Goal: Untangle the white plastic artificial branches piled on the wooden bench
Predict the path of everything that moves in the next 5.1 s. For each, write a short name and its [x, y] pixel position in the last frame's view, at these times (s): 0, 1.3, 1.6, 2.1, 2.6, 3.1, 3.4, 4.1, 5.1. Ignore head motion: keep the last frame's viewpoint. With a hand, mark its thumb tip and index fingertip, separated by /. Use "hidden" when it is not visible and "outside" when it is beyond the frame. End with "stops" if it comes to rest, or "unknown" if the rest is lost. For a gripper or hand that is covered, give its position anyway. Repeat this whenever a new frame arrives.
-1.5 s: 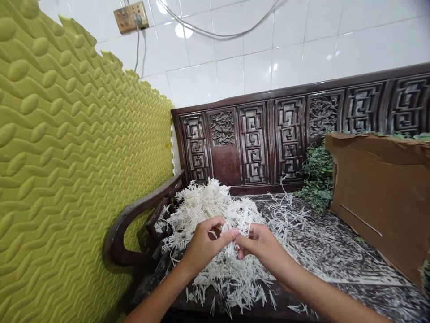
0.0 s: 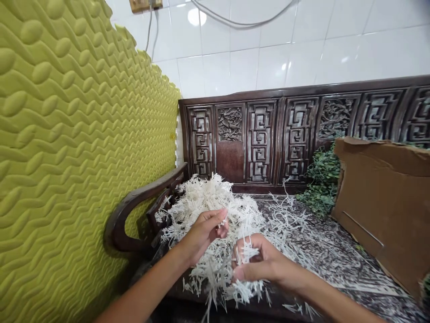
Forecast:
white plastic branch: hidden [240, 244] [231, 268] [238, 255] [217, 291] [237, 252] [238, 246] [242, 253] [252, 268]
left hand: [227, 211]/[225, 231] [232, 228]/[228, 238] [208, 204]/[203, 212] [227, 247]/[230, 240] [204, 207]/[200, 214] [220, 228]/[223, 233] [229, 256]/[224, 249] [203, 209]/[199, 215] [226, 218]/[222, 225]

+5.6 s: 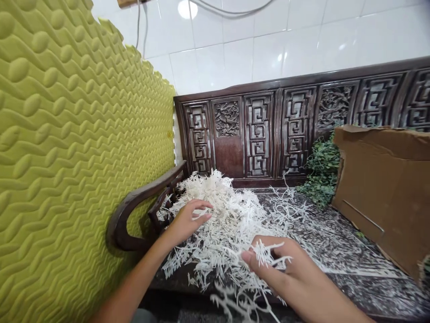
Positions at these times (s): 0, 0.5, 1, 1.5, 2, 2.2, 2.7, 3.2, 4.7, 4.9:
white plastic branch: [254, 274] [246, 263] [245, 270] [244, 279] [257, 300] [263, 291] [260, 246] [252, 231] [298, 258] [299, 257]
left hand: [212, 214]/[213, 209] [256, 279]/[249, 242] [242, 249]/[247, 246] [229, 229]/[234, 238] [203, 216]/[209, 216] [217, 227]/[222, 216] [258, 286]/[259, 243] [240, 237]/[240, 235] [261, 306]/[267, 260] [268, 300]/[272, 270]

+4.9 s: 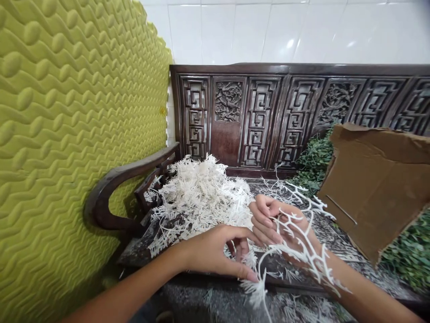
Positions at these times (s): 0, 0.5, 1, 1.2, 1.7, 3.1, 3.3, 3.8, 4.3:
white plastic branch: [294, 244] [283, 222] [227, 201] [235, 198] [248, 224] [249, 242] [246, 244] [248, 245] [248, 235]
left hand: [258, 283]/[262, 255] [241, 224]/[239, 232] [214, 192]/[213, 201] [229, 205]/[228, 208] [240, 218]/[242, 229] [242, 236]/[232, 255] [249, 249]/[232, 253] [246, 239]/[231, 255] [263, 253]/[250, 230]
right hand: [266, 213]/[273, 218] [260, 200]/[251, 198] [254, 208]/[242, 217] [246, 234]/[234, 212] [244, 213]/[242, 220] [242, 248]/[243, 238] [241, 251]/[244, 238] [241, 248]/[243, 238] [243, 233]/[243, 233]

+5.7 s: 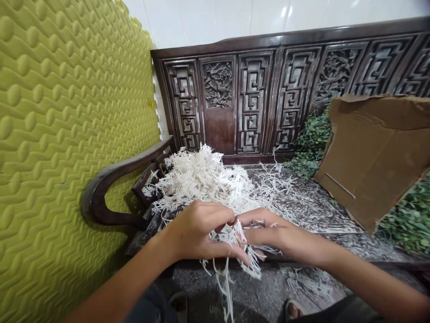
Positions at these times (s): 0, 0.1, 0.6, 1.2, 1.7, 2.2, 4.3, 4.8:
white plastic branch: [235, 247] [235, 247] [235, 247] [237, 244] [226, 242] [258, 236] hidden hidden
left hand: [249, 269]/[227, 236] [249, 260]/[228, 235] [252, 260]/[226, 239] [238, 225]/[223, 234] [232, 214]/[217, 222] [181, 182]/[173, 200] [198, 208]/[198, 209] [205, 209]/[192, 214]
right hand: [239, 238]/[248, 251] [239, 240]/[250, 252] [243, 241]/[251, 253] [232, 242]/[236, 249] [227, 221]/[237, 237] [269, 203]/[280, 226] unknown

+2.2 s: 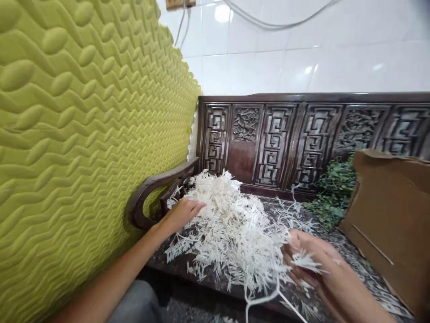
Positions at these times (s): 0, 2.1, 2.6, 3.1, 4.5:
white plastic branch: [277, 269] hidden hidden hidden [255, 234]
left hand: [207, 202]/[197, 216] [216, 230]/[215, 231] [223, 233]/[210, 235] [217, 217]/[224, 219] [245, 231]/[242, 230]

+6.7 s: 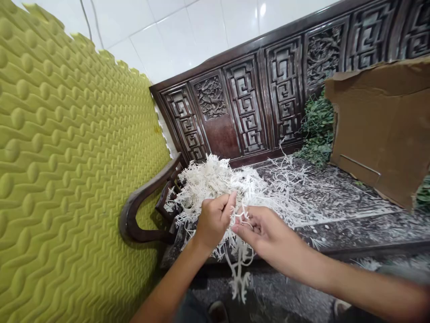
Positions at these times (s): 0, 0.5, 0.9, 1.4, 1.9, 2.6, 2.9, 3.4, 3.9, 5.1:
white plastic branch: [241, 238] [266, 257] [257, 262] [252, 249] [252, 286] [248, 244] [251, 222] [239, 198] [236, 219] [258, 197]
left hand: [232, 196]/[222, 215] [197, 197]/[186, 210] [209, 194]/[206, 204] [243, 230]/[237, 241] [223, 205]/[221, 218] [232, 214]/[242, 225] [260, 253]/[257, 223] [230, 201]/[238, 209] [227, 203]/[238, 216] [244, 223]/[243, 218]
right hand: [233, 234]/[242, 243] [251, 235]/[259, 238] [241, 237]/[249, 241] [241, 227]/[247, 233] [241, 282]/[243, 286] [241, 213]/[247, 218] [252, 186]/[253, 187] [253, 185]/[253, 165] [245, 235]/[237, 189] [266, 184]/[269, 189]

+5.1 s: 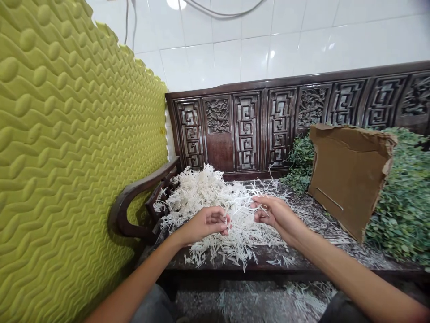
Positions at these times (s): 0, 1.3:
white plastic branch: [245, 208] [256, 191]
left hand: [231, 228]/[230, 225] [211, 234]/[210, 238]

